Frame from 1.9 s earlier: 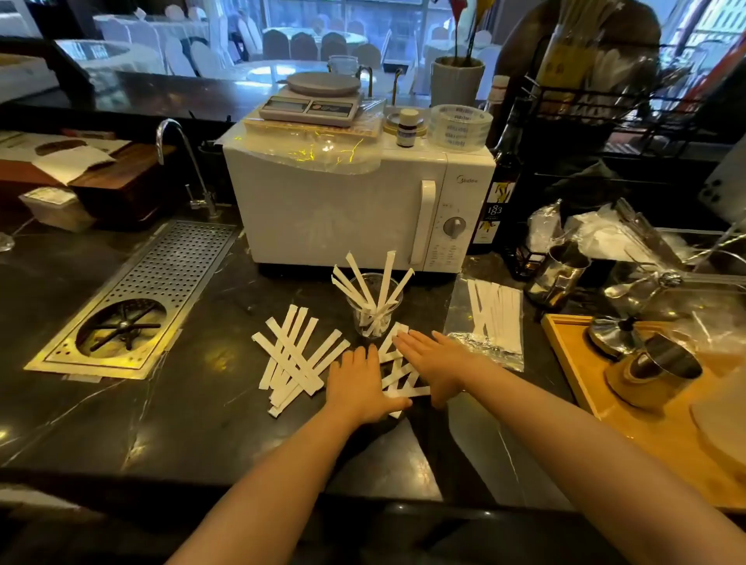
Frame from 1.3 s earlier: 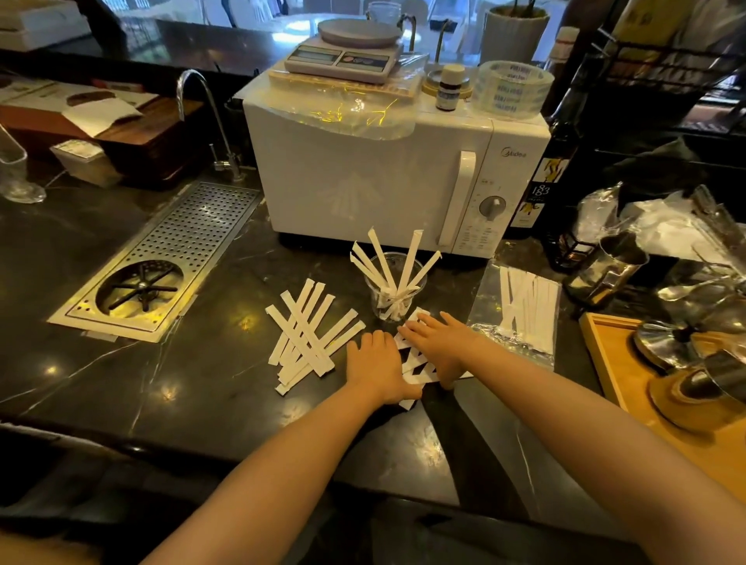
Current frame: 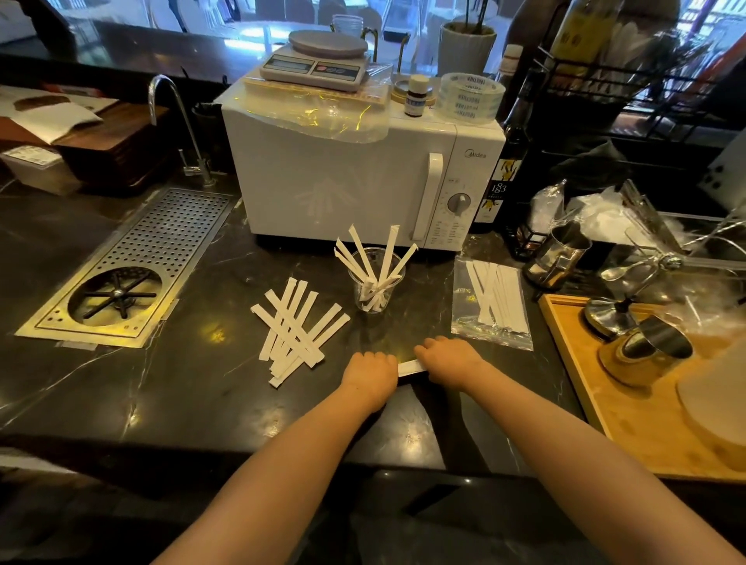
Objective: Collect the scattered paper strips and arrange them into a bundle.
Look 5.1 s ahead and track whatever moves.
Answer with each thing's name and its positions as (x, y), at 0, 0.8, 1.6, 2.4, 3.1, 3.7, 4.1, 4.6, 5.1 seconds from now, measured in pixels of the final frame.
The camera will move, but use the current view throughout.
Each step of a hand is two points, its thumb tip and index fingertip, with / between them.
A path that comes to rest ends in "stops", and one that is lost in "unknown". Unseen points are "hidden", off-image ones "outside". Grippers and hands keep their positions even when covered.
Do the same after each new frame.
bunch of white paper strips: (409, 368) (360, 359) (222, 335) (201, 332) (199, 330) (207, 331) (209, 327) (248, 300) (303, 293)
bunch of white paper strips: (295, 332) (295, 332) (295, 332) (294, 334) (281, 330) (285, 315) (284, 303) (300, 289) (324, 298)
left hand: (384, 369)/(383, 357) (372, 374)/(371, 383) (243, 330)/(242, 350) (220, 328)/(224, 344) (219, 328)/(219, 343) (226, 329)/(228, 344) (232, 325)/(230, 342) (291, 310)/(277, 316) (328, 325)/(328, 306)
right hand: (428, 363)/(422, 348) (361, 344)/(359, 329) (258, 301)/(280, 236) (265, 323)/(325, 299) (252, 330)/(290, 302) (288, 330)/(298, 317) (286, 318)/(296, 315) (278, 287)/(274, 284) (305, 292)/(304, 281)

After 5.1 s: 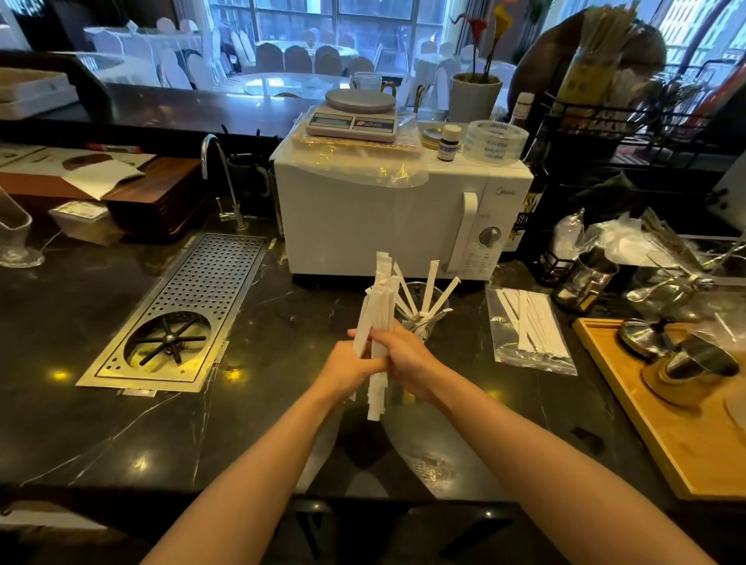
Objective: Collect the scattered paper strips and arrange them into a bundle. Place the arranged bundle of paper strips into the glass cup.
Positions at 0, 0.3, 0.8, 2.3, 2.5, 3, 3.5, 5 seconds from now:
bunch of white paper strips: (364, 331) (376, 336) (404, 333) (430, 252) (440, 223) (433, 251) (424, 285) (430, 291)
bunch of white paper strips: (381, 334) (381, 336) (409, 333) hidden hidden hidden hidden hidden
left hand: (391, 360)/(386, 341) (392, 359)/(388, 348) (416, 357)/(407, 338) (432, 269)/(427, 259) (439, 245)/(440, 234) (443, 265)/(441, 259) (431, 266)/(427, 244) (423, 262)/(421, 223)
right hand: (368, 329)/(360, 318) (374, 339)/(364, 326) (376, 344)/(380, 326) (411, 233)/(404, 232) (420, 206)/(420, 205) (418, 233)/(419, 225) (417, 251)/(416, 245) (418, 273)/(432, 240)

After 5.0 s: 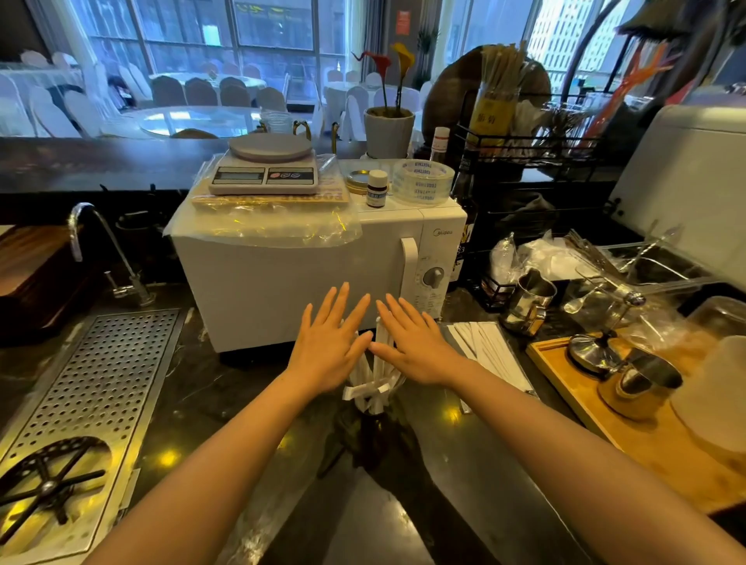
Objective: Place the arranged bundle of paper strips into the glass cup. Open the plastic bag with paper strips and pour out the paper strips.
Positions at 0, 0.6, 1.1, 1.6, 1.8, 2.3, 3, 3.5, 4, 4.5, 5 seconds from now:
clear plastic zip bag: (487, 361) (487, 361) (487, 361) (487, 361) (498, 361) (496, 366) (529, 362) (491, 415) (403, 478) (316, 458) (314, 458)
stack of white paper strips: (490, 355) (490, 355) (490, 355) (490, 355) (499, 354) (497, 358) (527, 366) (493, 422) (408, 494) (328, 475) (330, 488)
left hand: (373, 329)/(362, 284) (376, 361)/(374, 309) (414, 334)/(394, 285) (493, 356)/(469, 319) (490, 369)/(452, 344) (483, 380)/(454, 365) (522, 337)/(523, 338) (473, 392)/(488, 393) (356, 423)/(367, 426) (300, 399)/(321, 424) (302, 386)/(329, 428)
right hand: (369, 341)/(377, 298) (377, 339)/(388, 303) (401, 321)/(414, 281) (509, 351)/(521, 322) (524, 365)/(532, 348) (517, 382)/(523, 368) (537, 330)/(545, 332) (512, 385)/(519, 384) (395, 444)/(419, 442) (286, 437)/(296, 450) (280, 437)/(279, 460)

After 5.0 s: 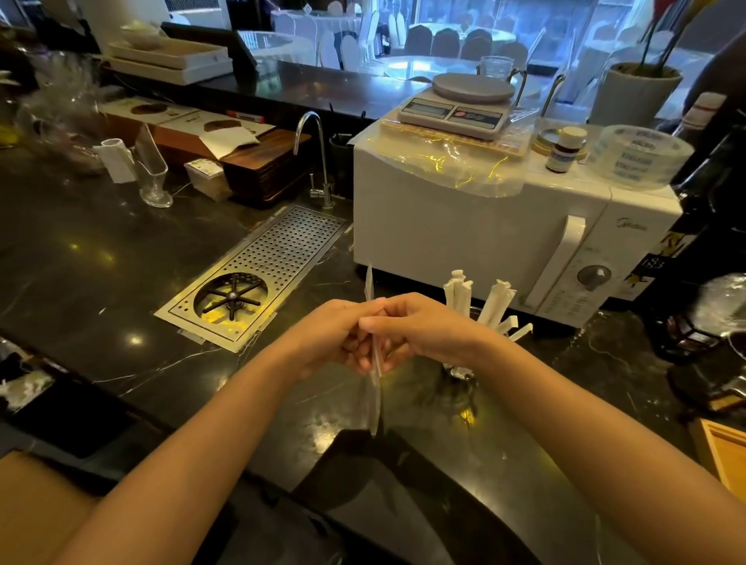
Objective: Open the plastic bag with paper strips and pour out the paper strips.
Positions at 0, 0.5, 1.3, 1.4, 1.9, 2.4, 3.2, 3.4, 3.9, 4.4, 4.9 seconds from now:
clear plastic zip bag: (373, 355) (384, 347) (392, 339) (393, 339) (394, 342) (391, 338) (362, 315) (360, 308) (411, 341) (427, 318) (472, 292)
stack of white paper strips: (374, 384) (384, 376) (393, 369) (394, 368) (396, 368) (392, 357) (362, 333) (360, 317) (404, 343) (422, 306) (473, 279)
left hand: (389, 296)/(394, 339) (393, 285)/(401, 326) (401, 298)/(412, 322) (403, 296)/(412, 322) (399, 293)/(403, 329) (383, 299)/(379, 319) (342, 259)/(340, 278) (362, 253)/(353, 268) (425, 314)/(411, 309) (418, 290)/(429, 297) (468, 276)/(477, 245)
right hand: (354, 322)/(347, 340) (376, 296)/(371, 323) (376, 303)/(375, 325) (379, 306)/(379, 324) (379, 300)/(382, 322) (392, 306)/(413, 320) (409, 327)/(417, 328) (417, 297)/(369, 310) (406, 282)/(379, 288) (456, 249)/(399, 271) (480, 273)/(464, 268)

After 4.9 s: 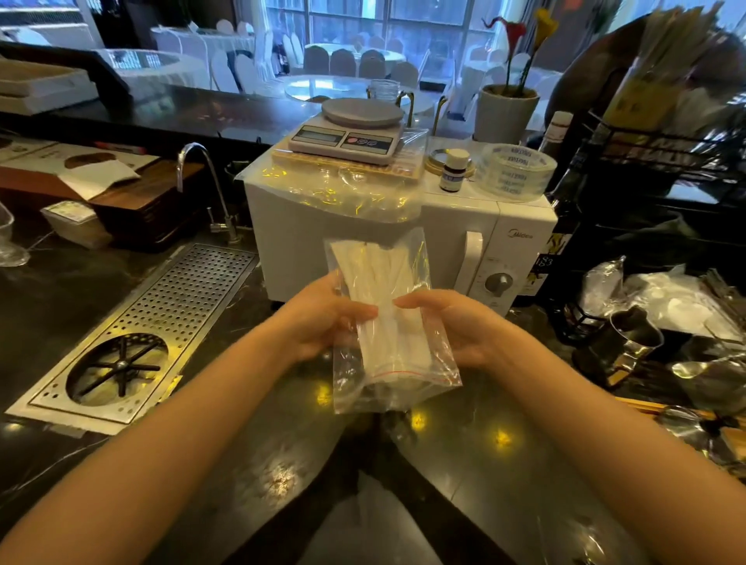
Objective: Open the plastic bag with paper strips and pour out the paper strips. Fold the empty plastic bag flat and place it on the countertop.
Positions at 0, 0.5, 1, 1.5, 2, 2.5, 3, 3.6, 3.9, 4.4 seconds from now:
clear plastic zip bag: (388, 324) (411, 271) (410, 300) (414, 292) (429, 226) (506, 191) (583, 310) (542, 422) (535, 429) (532, 432)
stack of white paper strips: (386, 312) (412, 265) (401, 330) stops
left hand: (380, 311)/(385, 277) (410, 262)/(416, 234) (407, 302)/(416, 276) (408, 277)/(418, 275) (415, 215)/(427, 214) (486, 158)/(499, 154) (537, 273)/(537, 279) (511, 410)/(519, 385) (515, 424)/(503, 390) (514, 420)/(495, 384)
right hand: (391, 306)/(376, 301) (413, 263)/(413, 229) (413, 301)/(412, 268) (419, 288)/(415, 269) (452, 224)/(446, 194) (560, 170)/(565, 135) (625, 304)/(619, 308) (575, 423)/(566, 405) (561, 442)/(559, 431) (554, 430)/(565, 398)

